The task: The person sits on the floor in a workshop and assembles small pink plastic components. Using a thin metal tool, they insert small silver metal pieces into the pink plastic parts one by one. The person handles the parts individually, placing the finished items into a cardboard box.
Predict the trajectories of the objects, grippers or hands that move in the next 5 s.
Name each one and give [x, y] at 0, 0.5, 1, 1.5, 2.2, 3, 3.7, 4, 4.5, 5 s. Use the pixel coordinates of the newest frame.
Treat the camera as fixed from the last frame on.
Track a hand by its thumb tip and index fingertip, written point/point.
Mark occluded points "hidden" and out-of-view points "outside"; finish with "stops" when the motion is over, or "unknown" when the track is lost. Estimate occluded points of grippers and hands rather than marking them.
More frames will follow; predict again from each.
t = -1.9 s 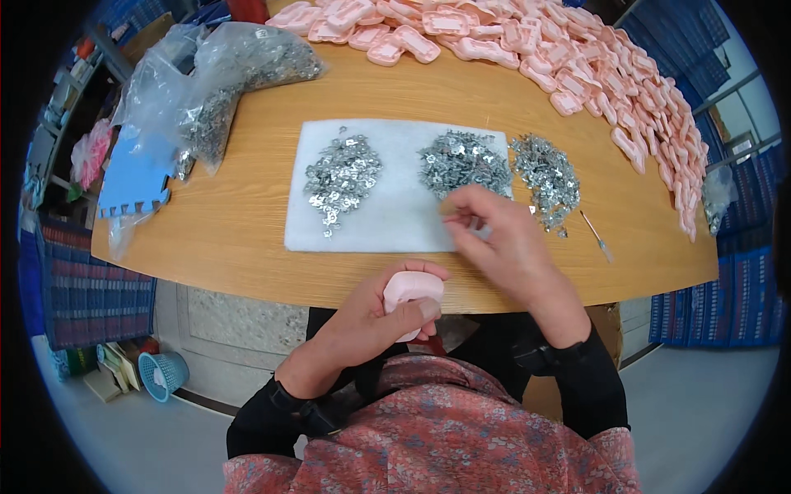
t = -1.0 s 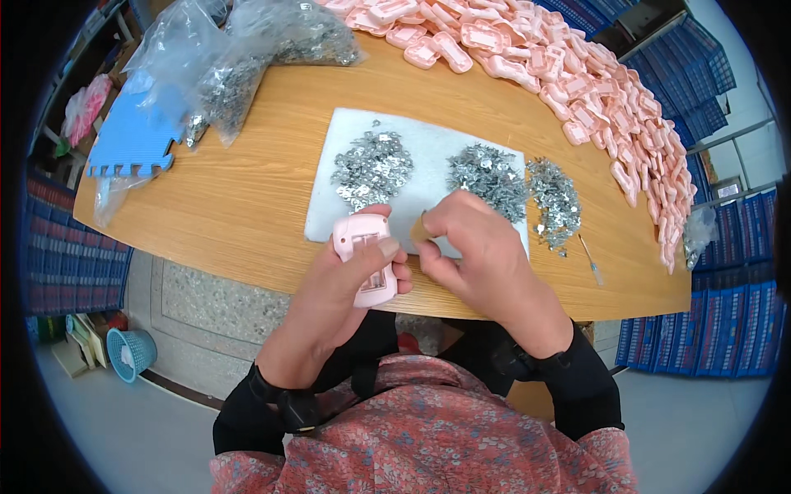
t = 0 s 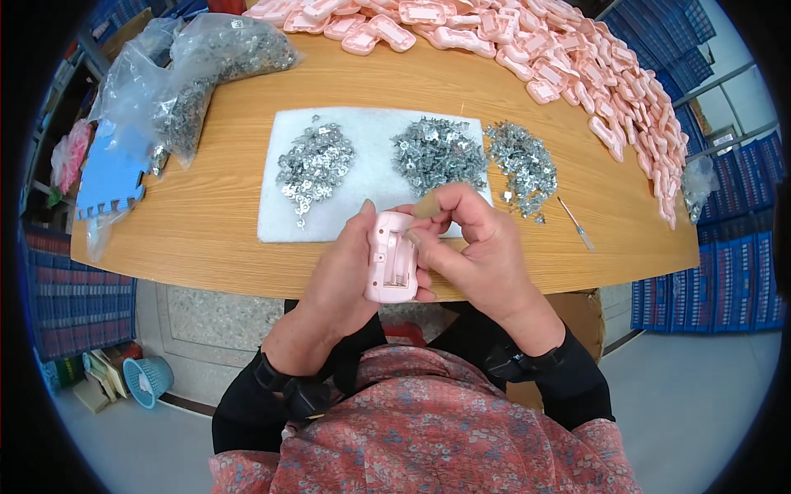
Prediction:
pink plastic battery housing: [393, 257] [397, 259] [401, 258] [423, 274] [392, 278] [377, 253] [393, 250] [396, 247] [401, 244] [428, 243]
small silver metal contact: [407, 235] [411, 235] [424, 235] [436, 235] hidden hidden hidden hidden hidden hidden
small silver metal contact: hidden hidden hidden hidden hidden [466, 194] [475, 190] [475, 187] [479, 206] [469, 220]
left hand: [367, 204]/[421, 218] [368, 208]/[426, 225] [375, 209]/[422, 220] [422, 256]/[428, 229] [407, 250]/[430, 263] [375, 232]/[393, 226] [388, 222]/[416, 213] [375, 208]/[417, 207] [405, 220]/[426, 209] [418, 205]/[449, 207]
right hand: [414, 234]/[426, 213] [420, 237]/[432, 216] [443, 237]/[444, 215] [443, 239]/[442, 226] [429, 264]/[432, 243] [470, 203]/[478, 194] [477, 202]/[484, 188] [475, 196]/[483, 183] [483, 210]/[488, 198] [476, 229]/[484, 209]

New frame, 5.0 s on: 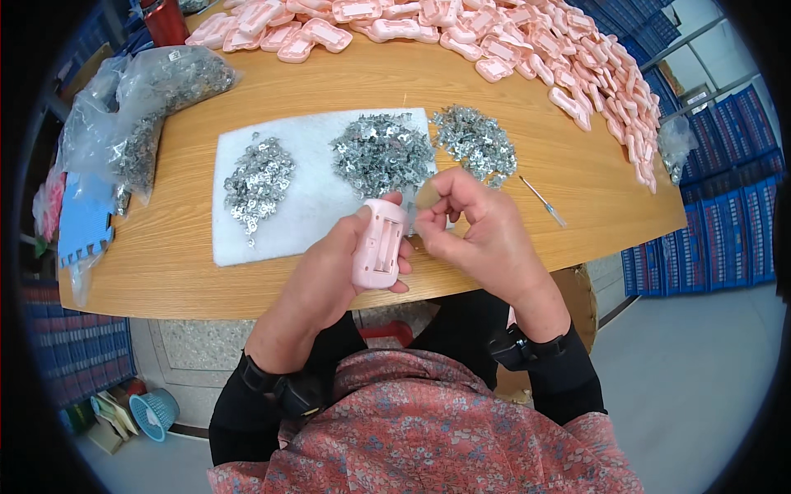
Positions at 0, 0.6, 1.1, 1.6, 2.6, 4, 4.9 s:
pink plastic battery housing: [379, 245] [389, 266] [397, 276] [399, 282] [407, 281] [395, 297] [403, 299]
small silver metal contact: [414, 216] [397, 235] [406, 249] hidden hidden hidden hidden
left hand: [362, 208]/[399, 204] [381, 226]/[413, 238] [387, 231]/[414, 223] [389, 233]/[418, 223] [401, 255]/[403, 241] [385, 267]/[425, 295] [398, 263]/[435, 296]
right hand: [423, 224]/[429, 202] [405, 237]/[414, 218] [411, 246]/[409, 237] [415, 251]/[409, 242] [428, 236]/[420, 235] [443, 262]/[421, 263] [434, 272]/[418, 265]

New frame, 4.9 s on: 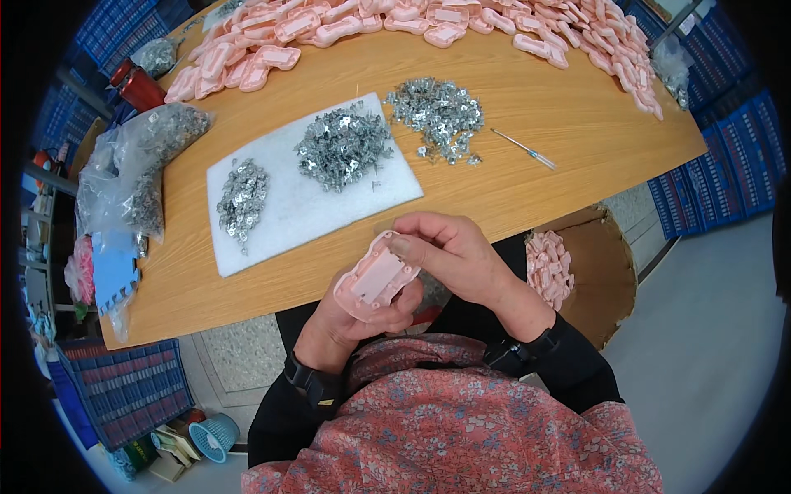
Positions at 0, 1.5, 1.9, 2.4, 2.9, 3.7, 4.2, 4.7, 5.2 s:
pink plastic battery housing: [377, 275] [382, 276] [381, 275] [381, 274] [408, 266] [400, 245] stops
thin metal screwdriver: [524, 148] [524, 148] [524, 148] [524, 148] [524, 148] [520, 153] [454, 219] [434, 229] [437, 231]
left hand: [368, 242]/[411, 268] [374, 245]/[414, 272] [374, 243]/[412, 267] [375, 240]/[415, 266] [383, 235]/[427, 247] [397, 234]/[406, 222] [393, 227]/[404, 214] [398, 231]/[410, 216] [401, 232]/[414, 222]
right hand: [397, 242]/[387, 239] [407, 246]/[404, 234] [409, 242]/[405, 233] [421, 254]/[405, 229] [439, 253]/[430, 227] [525, 158]/[522, 144] [468, 225]/[463, 213] [447, 239]/[444, 229] [445, 238]/[447, 227]

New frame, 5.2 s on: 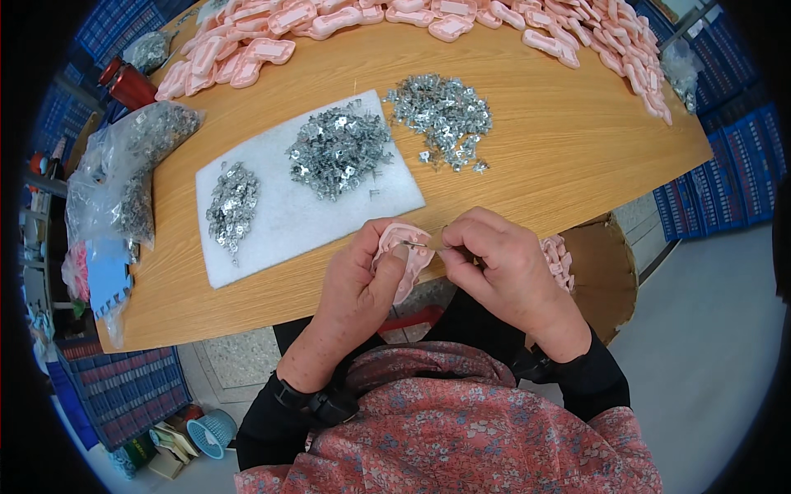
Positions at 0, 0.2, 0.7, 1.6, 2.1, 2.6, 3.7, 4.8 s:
pink plastic battery housing: [404, 259] [403, 260] [400, 261] [392, 262] [395, 261] [460, 253] [555, 282] [557, 278]
thin metal screwdriver: [440, 249] [441, 249] [448, 236] [442, 228] [448, 227] [540, 238] [564, 281] hidden
left hand: [401, 247]/[415, 235] [399, 246]/[416, 234] [390, 247]/[407, 233] [395, 241]/[406, 237] [384, 225]/[409, 240] [343, 201]/[395, 222] [478, 276]/[487, 272] [467, 276]/[474, 275]
right hand: [449, 255]/[451, 245] [451, 255]/[452, 244] [439, 243]/[445, 232] [428, 247]/[426, 240] [428, 242]/[425, 238] [508, 239]/[503, 236] [556, 266]/[533, 261] [588, 275]/[586, 275]

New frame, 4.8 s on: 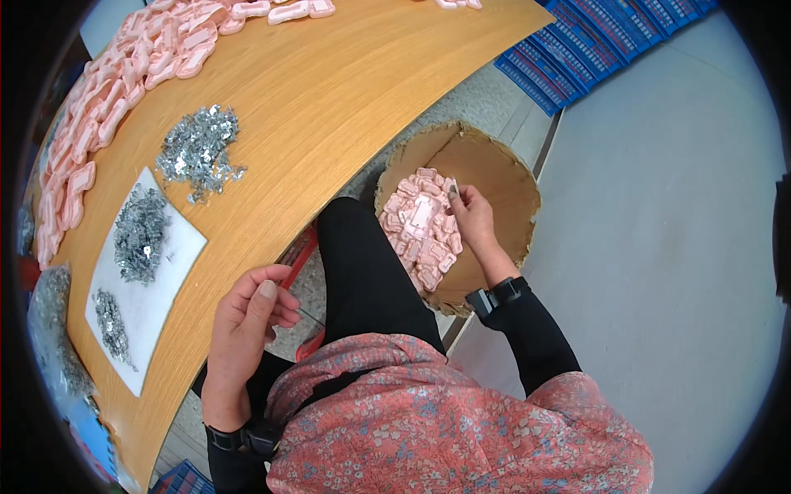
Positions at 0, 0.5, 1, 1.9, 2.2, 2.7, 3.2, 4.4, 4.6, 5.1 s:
pink plastic battery housing: [194, 62] [194, 62] [194, 62] [195, 56] [165, 72] [147, 327] [157, 364] [157, 333] stops
thin metal screwdriver: hidden [398, 137] [260, 103] hidden hidden [261, 103] stops
left hand: [268, 282]/[286, 274] [216, 319]/[225, 303] [202, 350]/[204, 339] [186, 347]/[196, 340] [180, 349]/[191, 340] [125, 334]/[129, 292] [146, 355]/[145, 314] [160, 309]/[162, 282] [154, 307]/[162, 278] [149, 301]/[166, 275]
right hand: [452, 193]/[451, 194] [396, 136]/[396, 128] [272, 105]/[268, 96] [198, 78]/[205, 60] [171, 82]/[170, 67] [161, 282]/[161, 283] [197, 220]/[189, 212] [166, 304]/[157, 289] stops

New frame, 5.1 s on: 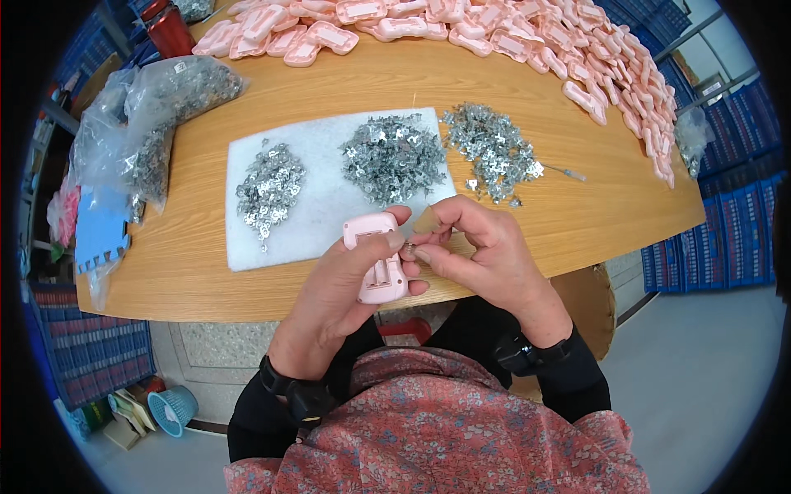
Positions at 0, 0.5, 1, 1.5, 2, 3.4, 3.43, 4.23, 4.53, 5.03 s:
pink plastic battery housing: [376, 257] [386, 251] [411, 234] [419, 266] [413, 271] [419, 282] [419, 282] [422, 289] [386, 282] [394, 295]
small silver metal contact: [412, 249] [429, 234] [446, 246] [459, 262] [438, 250] hidden hidden hidden hidden hidden
left hand: [396, 231]/[404, 216] [397, 217]/[412, 207] [385, 213]/[403, 186] [406, 239]/[435, 227] [397, 236]/[427, 225] [407, 244]/[435, 239] [408, 244]/[435, 238] [419, 265]/[423, 250] [390, 258]/[422, 263] [388, 259]/[414, 242]
right hand: [421, 252]/[427, 235] [441, 227]/[437, 215] [457, 240]/[449, 219] [470, 258]/[466, 215] [447, 256]/[455, 233] [436, 260]/[444, 245] [436, 260]/[444, 246] [445, 255]/[440, 240] [426, 269]/[424, 250] [466, 239]/[461, 226]

